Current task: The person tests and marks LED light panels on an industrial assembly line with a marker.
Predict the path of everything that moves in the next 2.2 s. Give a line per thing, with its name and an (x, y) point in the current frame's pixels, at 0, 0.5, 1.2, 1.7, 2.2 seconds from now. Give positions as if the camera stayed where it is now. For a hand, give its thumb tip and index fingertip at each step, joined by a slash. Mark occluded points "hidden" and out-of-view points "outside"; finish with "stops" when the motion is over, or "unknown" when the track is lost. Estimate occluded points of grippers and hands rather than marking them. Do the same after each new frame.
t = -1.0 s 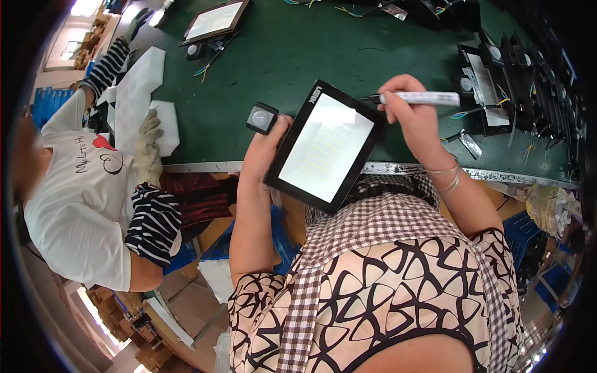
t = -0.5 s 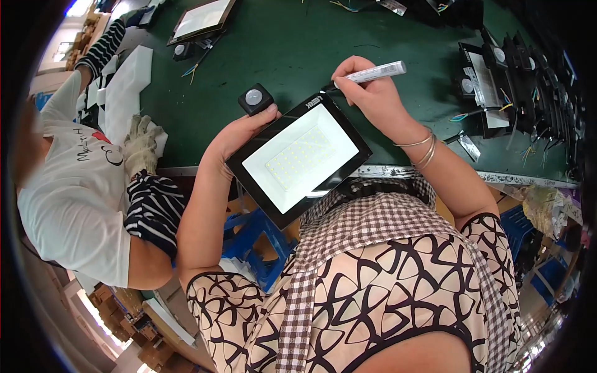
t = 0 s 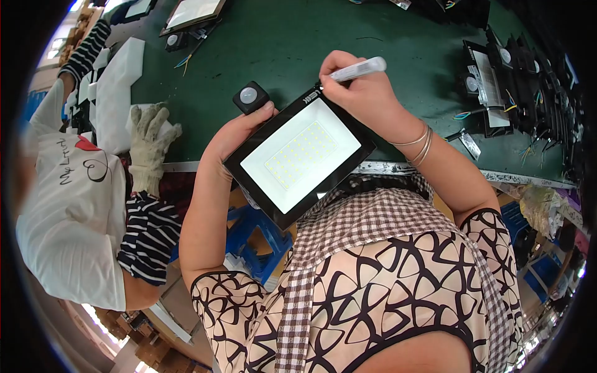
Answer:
black LED floodlight with motion sensor: (299, 155) (301, 154) (306, 154) (311, 152) (287, 135)
white marker with black tip: (351, 73) (381, 60) (359, 63) (397, 70) (397, 96)
left hand: (273, 103)/(279, 116) (276, 101)/(282, 115) (280, 100)/(281, 108) (281, 95)/(285, 90) (297, 63)/(281, 73)
right hand: (325, 81)/(326, 80) (355, 67)/(355, 69) (332, 77)/(334, 78) (369, 72)/(368, 74) (372, 100)/(372, 101)

